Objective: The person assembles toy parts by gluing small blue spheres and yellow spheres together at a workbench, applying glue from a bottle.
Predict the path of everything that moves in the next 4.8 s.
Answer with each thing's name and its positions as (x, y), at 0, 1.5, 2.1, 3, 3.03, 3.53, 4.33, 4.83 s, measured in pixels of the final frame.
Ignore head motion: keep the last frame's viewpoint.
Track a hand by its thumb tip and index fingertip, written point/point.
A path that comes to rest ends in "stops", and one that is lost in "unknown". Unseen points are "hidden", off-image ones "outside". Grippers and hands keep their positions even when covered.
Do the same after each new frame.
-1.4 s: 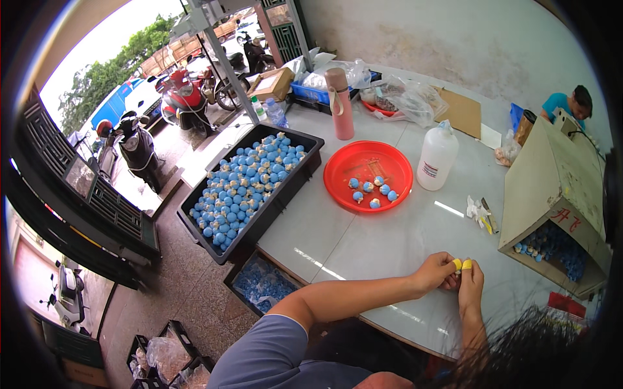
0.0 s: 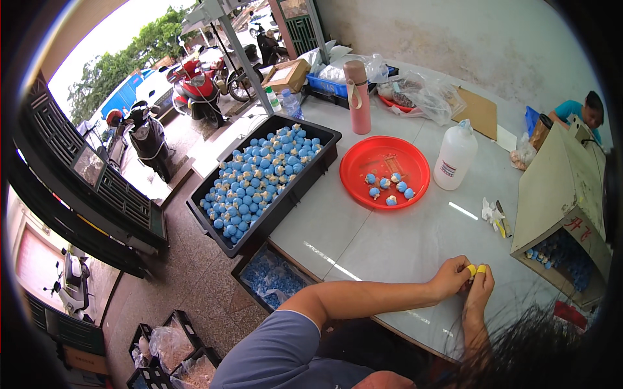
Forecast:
blue round toy head: (475, 275) (465, 266) stops
left hand: (474, 267)/(472, 273) (459, 266)/(462, 259) stops
right hand: (483, 266)/(476, 276) (469, 271)/(469, 263) stops

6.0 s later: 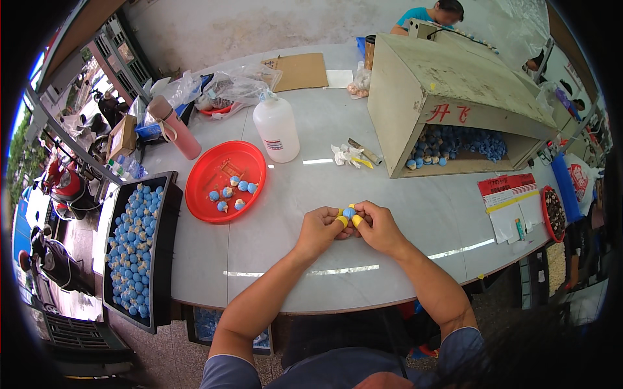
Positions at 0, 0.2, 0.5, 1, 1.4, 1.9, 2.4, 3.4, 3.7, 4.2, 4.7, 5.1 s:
blue round toy head: (349, 213) (348, 213) (348, 213) (348, 213) (347, 213) (348, 214) (347, 214) (331, 210) (339, 205) (281, 176) (251, 189) (225, 201)
left hand: (344, 217)/(345, 213) (344, 218)/(343, 214) (343, 219)/(343, 215) (343, 218)/(342, 214) (342, 217)/(342, 212) (342, 216)/(343, 213) (342, 218)/(343, 214) (327, 213)/(332, 209) (336, 207)/(340, 206) (286, 178)/(281, 171) (240, 192)/(221, 175) (289, 242)/(275, 223)
right hand: (356, 218)/(352, 210) (356, 218)/(351, 209) (356, 218)/(351, 210) (356, 217)/(351, 207) (355, 216)/(351, 208) (355, 216)/(351, 211) (355, 217)/(350, 213) (338, 213)/(335, 207) (344, 209)/(343, 202) (346, 202)/(346, 191) (416, 239)/(419, 228) (421, 238)/(424, 227)

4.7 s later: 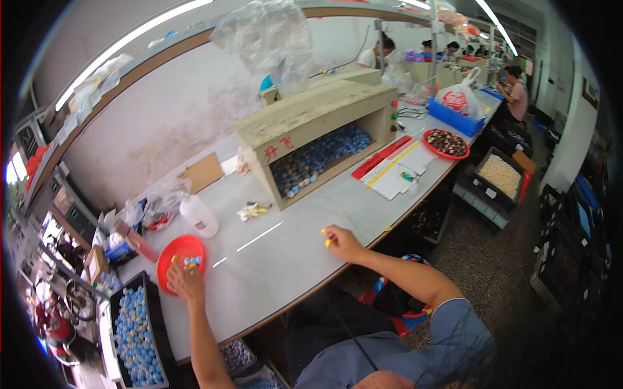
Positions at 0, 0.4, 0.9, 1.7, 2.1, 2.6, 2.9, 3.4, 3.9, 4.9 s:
blue round toy head: (200, 261) (186, 273) stops
black cable: (362, 350) (362, 350) (362, 350) (378, 347) (472, 326) (436, 346) (427, 362) (425, 358) hidden hidden
left hand: (193, 264)/(177, 256) (237, 284)/(223, 276) (232, 284)/(223, 278) (227, 286)/(219, 280) (229, 286)/(220, 280) (231, 288)/(222, 281) (233, 289)/(225, 281) (232, 290)/(224, 283) (233, 292)/(226, 287) (236, 293)/(228, 287)
right hand: (327, 240)/(325, 232) (328, 237)/(326, 229) (330, 238)/(327, 230) (354, 309)/(352, 304) (436, 302)/(430, 304) (443, 316)/(440, 307) (415, 337)/(413, 332) (407, 274)/(401, 271) (321, 191)/(319, 182) (308, 212)/(299, 216)

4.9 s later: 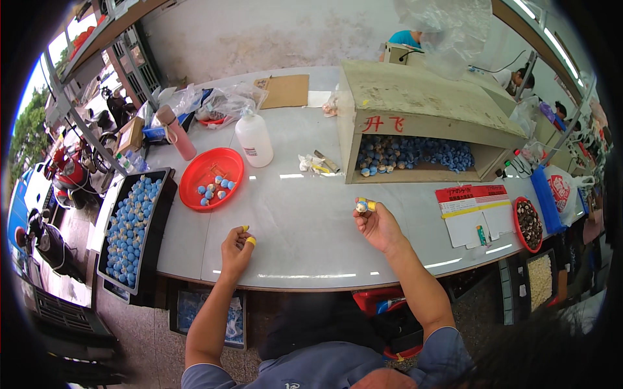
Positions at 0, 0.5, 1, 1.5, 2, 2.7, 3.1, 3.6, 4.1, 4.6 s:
blue round toy head: (362, 207) (328, 233) (312, 238) (318, 240) (320, 246) (319, 250) (318, 245) stops
small glue squeeze bottle: (480, 251) (480, 251) (480, 253) (349, 227) (342, 248) (337, 249) (332, 252) (332, 252) (333, 253) (338, 253)
left hand: (251, 238)/(246, 227) (329, 240)/(331, 225) (313, 239)/(319, 232) (319, 243)/(324, 236) (320, 249)/(326, 242) (320, 253)/(325, 247) (317, 247)/(323, 241) stops
right hand: (371, 202)/(359, 201) (342, 231)/(335, 221) (474, 254)/(492, 256) (348, 233)/(355, 219) (337, 248)/(341, 239) (332, 251)/(337, 243) stops

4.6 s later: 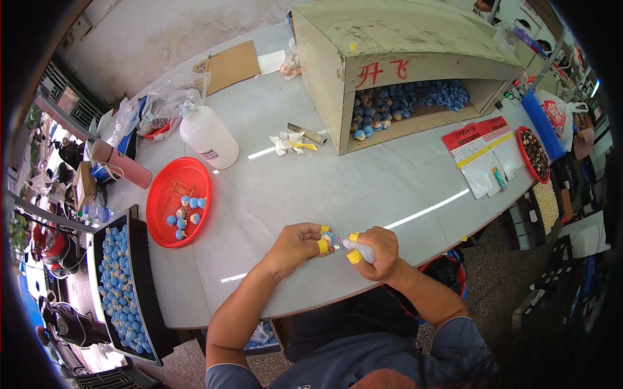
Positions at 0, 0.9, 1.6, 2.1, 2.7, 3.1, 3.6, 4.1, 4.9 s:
blue round toy head: (328, 240) (326, 237) (325, 235) (322, 229) (318, 227) (317, 229) (323, 228) (315, 213) (318, 216)
small glue squeeze bottle: (361, 251) (358, 246) (366, 243) (405, 220) (498, 192) (488, 191) hidden hidden hidden
left hand: (329, 243)/(331, 232) (327, 239)/(331, 229) (324, 237)/(328, 228) (322, 231)/(324, 223) (321, 231)/(318, 221) (320, 234)/(320, 223) (326, 232)/(324, 222) (319, 214)/(314, 205) (317, 216)/(315, 209)
right hand: (349, 250)/(356, 240) (347, 245)/(355, 238) (355, 243)/(361, 234) (399, 226)/(404, 209) (494, 194)/(500, 190) (483, 184)/(492, 177) (434, 107)/(434, 96) (335, 214)/(329, 210) (327, 211)/(321, 205)

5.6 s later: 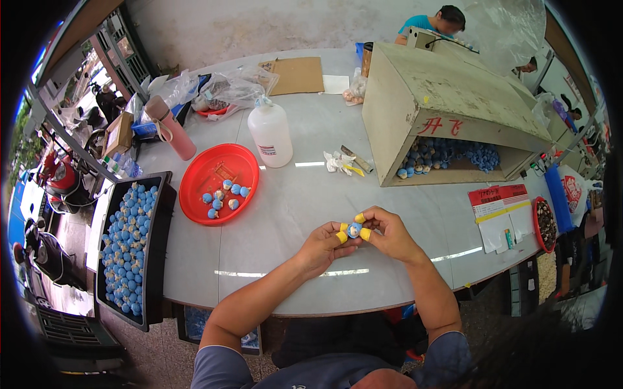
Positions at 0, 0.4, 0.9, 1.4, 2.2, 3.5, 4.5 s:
right hand: (362, 231)/(359, 221) (365, 234)/(361, 224) (367, 236)/(360, 226) (367, 237)/(361, 229) (366, 238)/(360, 228) (353, 235)/(358, 229) (358, 227)/(358, 236)

